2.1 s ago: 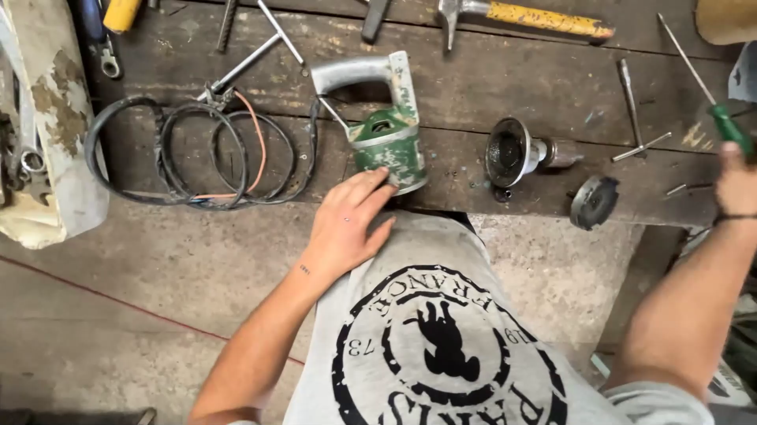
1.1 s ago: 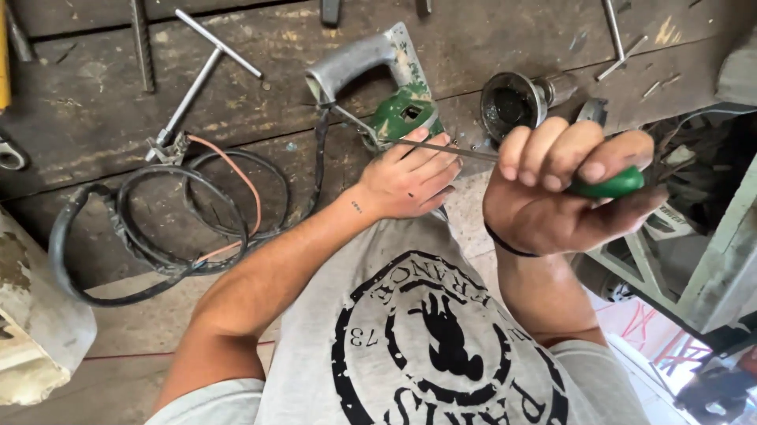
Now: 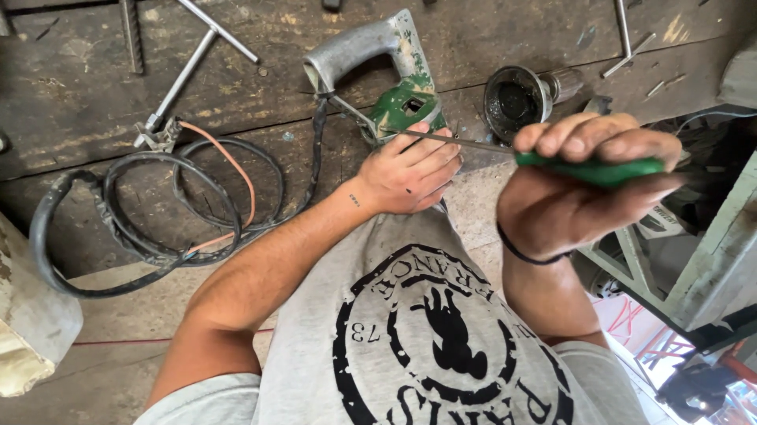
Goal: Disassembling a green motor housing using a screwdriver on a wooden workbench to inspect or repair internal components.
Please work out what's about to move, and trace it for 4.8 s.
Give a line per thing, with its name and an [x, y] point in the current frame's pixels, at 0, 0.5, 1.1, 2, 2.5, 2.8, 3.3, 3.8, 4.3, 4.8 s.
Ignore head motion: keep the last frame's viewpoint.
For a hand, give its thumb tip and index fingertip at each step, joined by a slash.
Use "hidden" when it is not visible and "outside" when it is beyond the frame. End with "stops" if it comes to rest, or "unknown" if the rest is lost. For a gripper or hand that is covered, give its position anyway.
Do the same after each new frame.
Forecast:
green motor housing with metal handle and cord: [408, 114] [406, 115] [405, 117] [408, 114] [409, 113] [413, 104] [434, 109] [430, 111] [429, 118] [429, 120]
long green-handled screwdriver: [526, 155] [508, 161] [506, 160] [516, 150] [524, 141] [565, 100] [616, 72] [599, 79] [587, 90] [584, 100]
left hand: [450, 181]/[459, 162] [446, 176]/[456, 165] [448, 176]/[454, 164] [450, 175]/[458, 164] [451, 176]/[458, 163] [459, 173]/[459, 161] [481, 156]/[482, 152] [477, 162]/[478, 152] [473, 167]/[476, 157] [472, 168]/[475, 158]
right hand: [664, 190]/[611, 154] [530, 205]/[540, 156] [540, 182]/[531, 141] [578, 187]/[586, 133] [600, 180]/[575, 143] [645, 90]/[642, 53] [689, 69]/[697, 46] [652, 87]/[665, 47] [636, 92]/[644, 64] [591, 109]/[598, 85]

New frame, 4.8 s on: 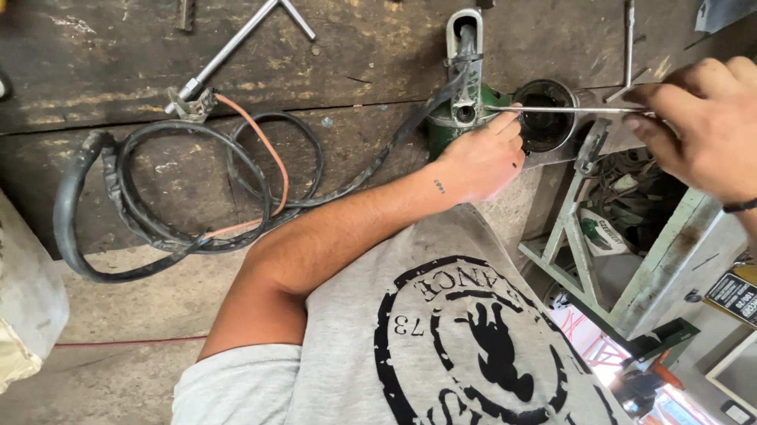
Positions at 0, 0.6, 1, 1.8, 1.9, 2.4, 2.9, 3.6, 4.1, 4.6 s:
green motor housing with metal handle and cord: [465, 117] [462, 115] [463, 115] [461, 112] [461, 112] [464, 110] [467, 105] [447, 133] [438, 143] [450, 142]
long green-handled screwdriver: [625, 110] [621, 101] [623, 96] [628, 92] [629, 94] [636, 88] [632, 97] [601, 123] [599, 147] [633, 179]
left hand: [505, 167]/[506, 158] [507, 168]/[506, 158] [507, 169]/[505, 158] [511, 168]/[505, 155] [512, 167]/[505, 155] [514, 167]/[509, 152] [521, 167]/[520, 163] [417, 125]/[437, 114] [413, 114]/[413, 113] [504, 176]/[498, 171]
right hand: [631, 118]/[640, 97] [601, 107]/[630, 98] [595, 99]/[631, 98] [573, 96]/[599, 103] [575, 88]/[604, 104] [569, 93]/[595, 94] [563, 101]/[584, 98] [560, 131]/[573, 126] [576, 160]/[573, 149] [622, 183]/[608, 177]

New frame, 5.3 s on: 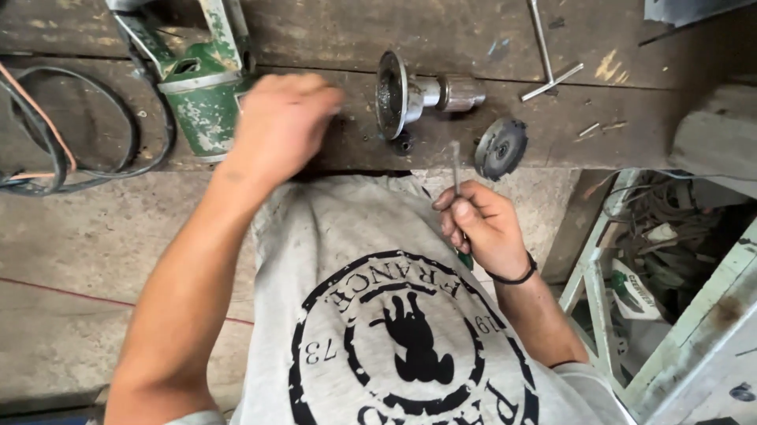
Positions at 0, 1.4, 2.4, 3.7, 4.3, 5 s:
green motor housing with metal handle and cord: [207, 94] [224, 92] [216, 61] [206, 66] [199, 60] [200, 61]
long green-handled screwdriver: [459, 207] [348, 243] [288, 183] [261, 181] [258, 181] [267, 175]
left hand: [325, 105]/[331, 109] [152, 23]/[163, 40] [165, 31]/[134, 37] [158, 5]/[163, 12] [156, 1]/[155, 3] [152, 25]/[169, 19]
right hand: [458, 198]/[441, 201] [387, 232]/[332, 203] [292, 215]/[293, 187] [268, 199]/[269, 180] [268, 200]/[272, 172] [258, 206]/[279, 176]

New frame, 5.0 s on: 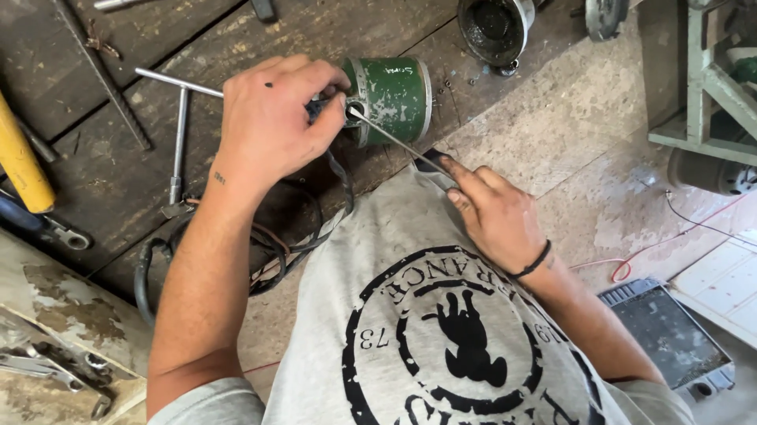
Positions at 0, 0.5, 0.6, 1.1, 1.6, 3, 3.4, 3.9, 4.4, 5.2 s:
green motor housing with metal handle and cord: [378, 102] [375, 104] [372, 104] [370, 121] [377, 137] [364, 134] [366, 126] stops
long green-handled screwdriver: [438, 166] [491, 128] [489, 114] [448, 124] [494, 41] [437, 45] [442, 44] [423, 8] [429, 14] [435, 73]
left hand: [335, 98]/[338, 86] [351, 142]/[338, 99] [357, 148]/[339, 101] [347, 149]/[326, 119] [345, 147]/[340, 133] [352, 156]/[327, 128] [355, 152]/[329, 119] [357, 155]/[331, 123] [352, 157]/[332, 125] [343, 149]/[324, 122]
right hand: [448, 194]/[447, 161] [490, 139]/[497, 117] [492, 115]/[486, 101] [420, 109]/[487, 138] [449, 59]/[486, 36] [436, 57]/[468, 10] [444, 47]/[486, 11] [417, 10]/outside [428, 23]/outside [439, 41]/[509, 72]

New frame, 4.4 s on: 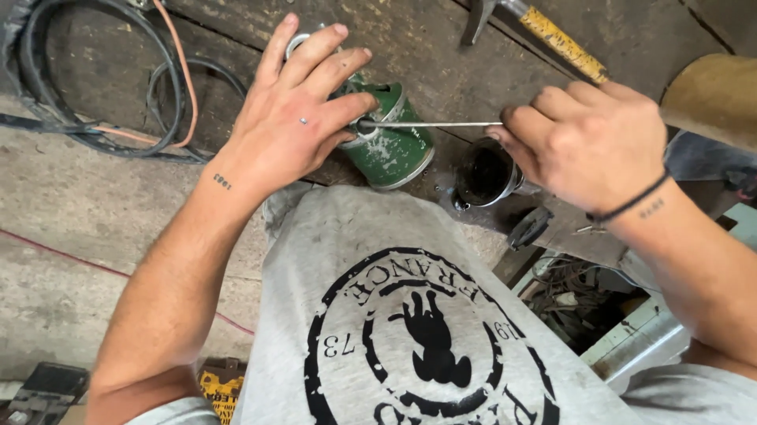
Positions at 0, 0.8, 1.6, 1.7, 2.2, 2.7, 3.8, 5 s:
green motor housing with metal handle and cord: [384, 133] [381, 129] [379, 114] [378, 114] [371, 112] [381, 113] [394, 130] [399, 129]
long green-handled screwdriver: [497, 124] [479, 161] [421, 172] [409, 162] [459, 113] [451, 207] [374, 218] [364, 219]
left hand: [345, 139]/[368, 103] [345, 126]/[364, 93] [348, 108]/[359, 85] [346, 109]/[359, 86] [345, 111]/[361, 80] [343, 113]/[362, 80] [360, 120]/[373, 85] [363, 130]/[363, 87]
right hand: [492, 127]/[530, 137] [503, 148]/[520, 214] [414, 156]/[420, 198] [390, 132]/[429, 168] [441, 84]/[459, 159] [432, 209]/[481, 233] [373, 232]/[380, 227] [362, 237]/[374, 229]

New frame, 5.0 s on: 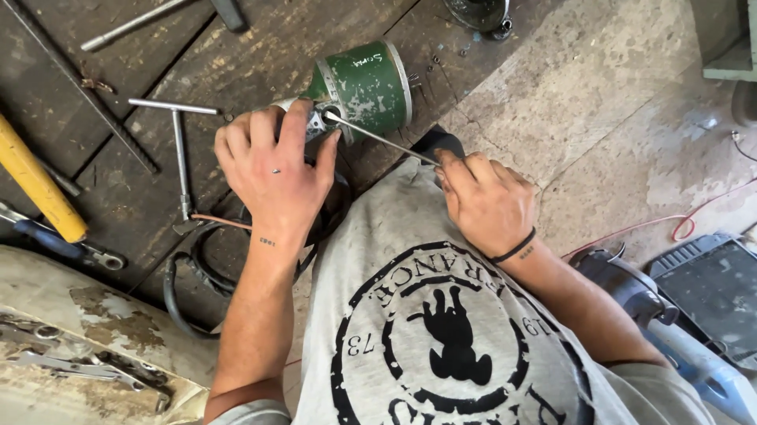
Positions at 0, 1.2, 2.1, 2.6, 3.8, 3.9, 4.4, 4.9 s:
green motor housing with metal handle and cord: [352, 91] [361, 111] [365, 135] [374, 151] [379, 154] [377, 154] [378, 153] [384, 160]
long green-handled screwdriver: [428, 161] [425, 199] [394, 195] [400, 210] [407, 233] [408, 231] [403, 226] [405, 223]
left hand: [336, 127]/[301, 109] [344, 175]/[328, 129] [358, 192]/[341, 158] [359, 201]/[356, 182] [353, 199]/[359, 181] [353, 199]/[358, 180] [357, 200]/[354, 179] [373, 191]/[368, 175]
right hand: [441, 173]/[444, 157] [446, 213]/[432, 197] [408, 201]/[399, 188] [403, 215]/[394, 203] [414, 253]/[408, 234] [413, 249]/[408, 229] [408, 243]/[404, 223] [407, 234]/[403, 218]

